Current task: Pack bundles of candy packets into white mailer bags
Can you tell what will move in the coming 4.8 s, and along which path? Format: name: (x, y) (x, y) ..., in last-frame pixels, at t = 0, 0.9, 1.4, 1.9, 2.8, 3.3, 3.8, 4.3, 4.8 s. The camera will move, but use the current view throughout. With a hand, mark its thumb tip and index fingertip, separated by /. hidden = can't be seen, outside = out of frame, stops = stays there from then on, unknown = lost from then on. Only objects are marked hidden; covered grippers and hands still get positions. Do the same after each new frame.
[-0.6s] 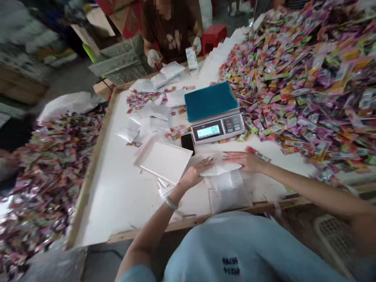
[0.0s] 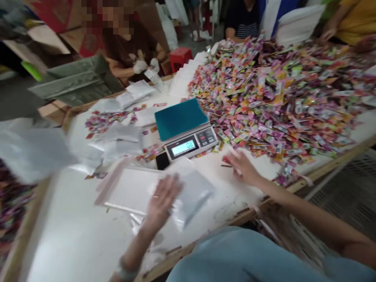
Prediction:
white padded mailer bag: (189, 192) (137, 156) stops
bundle of colorful candy packets: hidden hidden hidden hidden hidden hidden (224, 183) (229, 209) (217, 202)
left hand: (167, 194)/(180, 182) (197, 190)/(196, 178) (223, 171)/(211, 157) (229, 171)/(220, 151) (223, 182)/(217, 167) (198, 194)/(198, 184) (211, 203)/(209, 185) (222, 197)/(224, 195) (212, 196)/(214, 193)
right hand: (234, 168)/(225, 155) (242, 162)/(241, 151) (236, 166)/(237, 155) (263, 100)/(286, 94) (229, 170)/(225, 162) (245, 165)/(253, 146) (236, 189)/(232, 179) (228, 206)/(226, 198) (224, 216)/(228, 205)

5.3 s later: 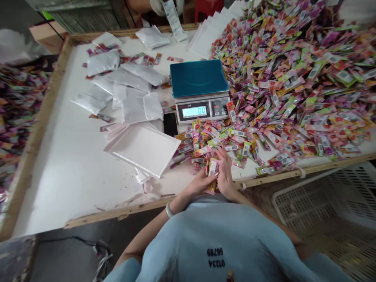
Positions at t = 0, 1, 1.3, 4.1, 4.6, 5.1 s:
bundle of colorful candy packets: (212, 173) (171, 187) (175, 180) hidden hidden (193, 172)
left hand: (221, 176)/(219, 171) (180, 184)/(176, 183) (185, 176)/(183, 179) unknown
right hand: (222, 163)/(215, 152) (215, 158)/(215, 156) (208, 166)/(213, 164) (250, 168)/(245, 160) (231, 167)/(237, 152) (233, 146)/(232, 136)

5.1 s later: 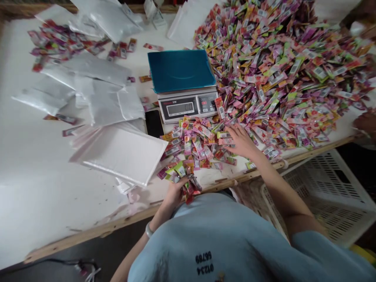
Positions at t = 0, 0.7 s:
right hand: (224, 145)/(222, 134) (223, 143)/(235, 138)

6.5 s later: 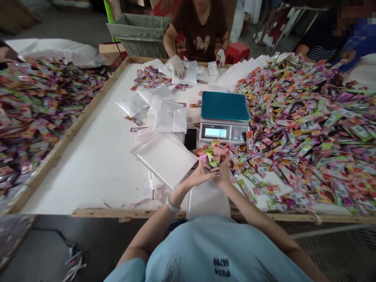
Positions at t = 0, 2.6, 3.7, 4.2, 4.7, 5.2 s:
white padded mailer bag: (208, 201) hidden (223, 178) (233, 174) (218, 175) (217, 186)
bundle of colorful candy packets: (214, 156) (231, 186) (213, 188) hidden hidden hidden
right hand: (207, 166)/(217, 155) (244, 205)/(246, 208) (211, 203)/(210, 197) (209, 178)/(213, 182) unknown

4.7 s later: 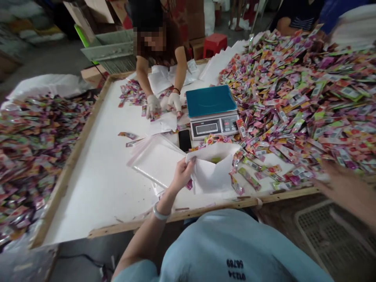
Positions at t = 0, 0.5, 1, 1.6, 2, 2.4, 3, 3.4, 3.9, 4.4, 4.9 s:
white padded mailer bag: (213, 169) (218, 179) (221, 186) (191, 137) (165, 93) stops
bundle of pink, purple and orange candy packets: hidden hidden hidden hidden hidden (208, 158) (210, 174) (213, 190) (202, 177) (206, 180) (211, 183)
left hand: (195, 158)/(192, 169) (202, 164)/(210, 163) (205, 180)/(216, 169) unknown

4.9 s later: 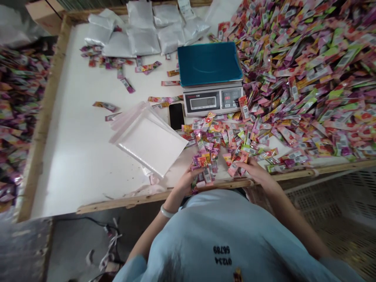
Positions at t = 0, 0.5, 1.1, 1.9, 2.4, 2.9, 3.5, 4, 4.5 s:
bundle of pink, purple and orange candy packets: (202, 166) (200, 166) (198, 167) (194, 165) (189, 170) (194, 177) (194, 182) (186, 171) (187, 171)
left hand: (206, 170)/(205, 164) (203, 170)/(203, 164) (201, 171)/(200, 165) (195, 169)/(193, 162) (200, 171)/(194, 168) (200, 175)/(195, 174) (202, 188)/(199, 177) (192, 177)/(189, 172) (194, 176)/(189, 173)
right hand: (236, 163)/(236, 163) (237, 160)/(237, 158) (227, 168)/(227, 164) (224, 158)/(225, 154) (206, 167)/(205, 165) (199, 172)/(198, 169) (211, 166)/(211, 149) (230, 157)/(227, 156) (222, 157)/(219, 153)

